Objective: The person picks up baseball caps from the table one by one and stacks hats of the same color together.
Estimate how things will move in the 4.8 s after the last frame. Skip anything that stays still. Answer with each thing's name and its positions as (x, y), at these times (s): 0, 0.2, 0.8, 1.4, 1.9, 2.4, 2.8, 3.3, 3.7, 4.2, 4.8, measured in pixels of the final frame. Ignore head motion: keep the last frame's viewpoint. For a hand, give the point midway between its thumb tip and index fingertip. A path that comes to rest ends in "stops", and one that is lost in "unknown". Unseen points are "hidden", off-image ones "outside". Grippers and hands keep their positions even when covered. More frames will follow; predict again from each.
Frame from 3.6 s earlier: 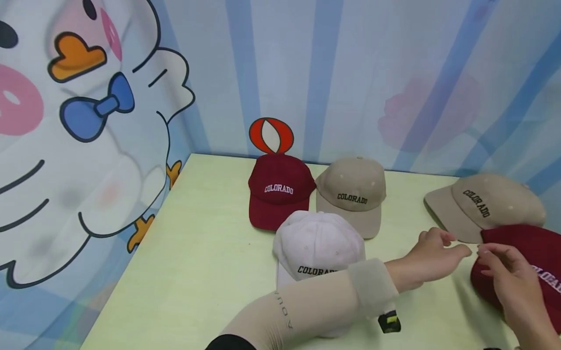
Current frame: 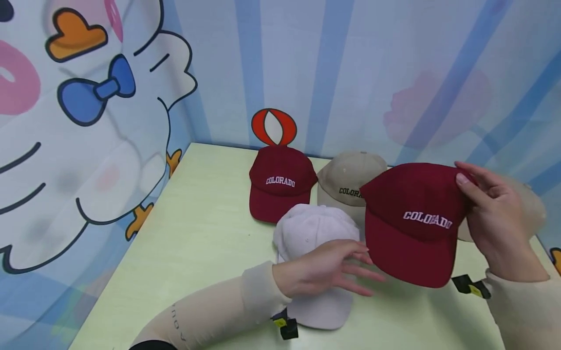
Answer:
dark red COLORADO cap: (415, 222) (402, 208) (356, 195) (322, 193) (296, 183) (282, 167) (273, 161) (276, 179) (280, 187) stops
left hand: (362, 247) (345, 238) (302, 161) (300, 151) (278, 137) (260, 123) (251, 122) (256, 141) (263, 151) (262, 154) (303, 172)
right hand: (442, 171) (433, 161) (383, 145) (336, 140) (313, 136) (299, 128) (288, 130) (288, 146) (296, 157) (302, 161) (337, 161)

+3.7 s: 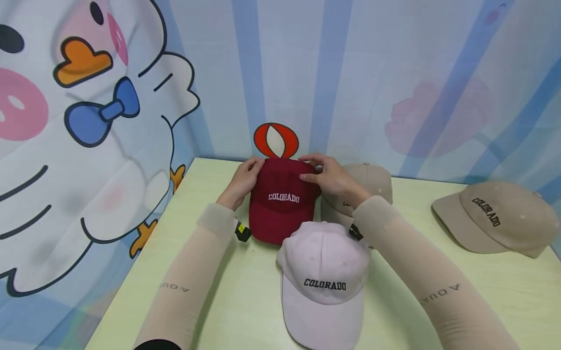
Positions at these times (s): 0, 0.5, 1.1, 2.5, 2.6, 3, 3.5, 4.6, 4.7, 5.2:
beige COLORADO cap: (494, 217) (494, 217) (494, 217) (494, 217) (494, 217) (494, 217) (494, 217) (489, 212) (487, 213) (473, 203)
left hand: (266, 164) (265, 166) (305, 185) (423, 233) (422, 233) (423, 233) (429, 226) (428, 212) (429, 211) (422, 206)
right hand: (298, 169) (304, 173) (339, 173) (473, 207) (486, 208) (515, 207) (526, 197) (518, 199) (517, 197) (507, 182)

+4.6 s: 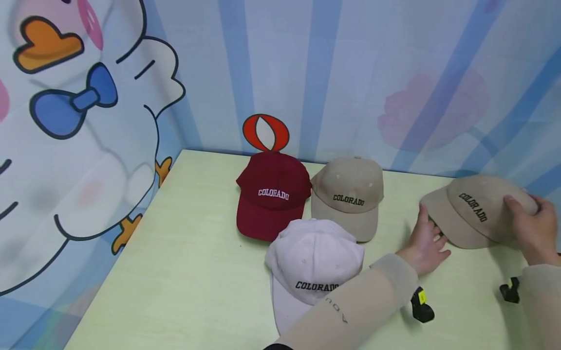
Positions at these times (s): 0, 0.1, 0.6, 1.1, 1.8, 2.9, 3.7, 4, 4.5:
beige COLORADO cap: (479, 210) (477, 211) (463, 200) (454, 193) (429, 188) (383, 204) (374, 190) (373, 174) (366, 181)
left hand: (418, 209) (419, 208) (413, 202) (394, 209) (378, 204) (348, 153) (344, 142) (344, 135) (337, 147)
right hand: (507, 196) (506, 193) (497, 179) (489, 163) (461, 148) (395, 146) (371, 132) (370, 125) (358, 134)

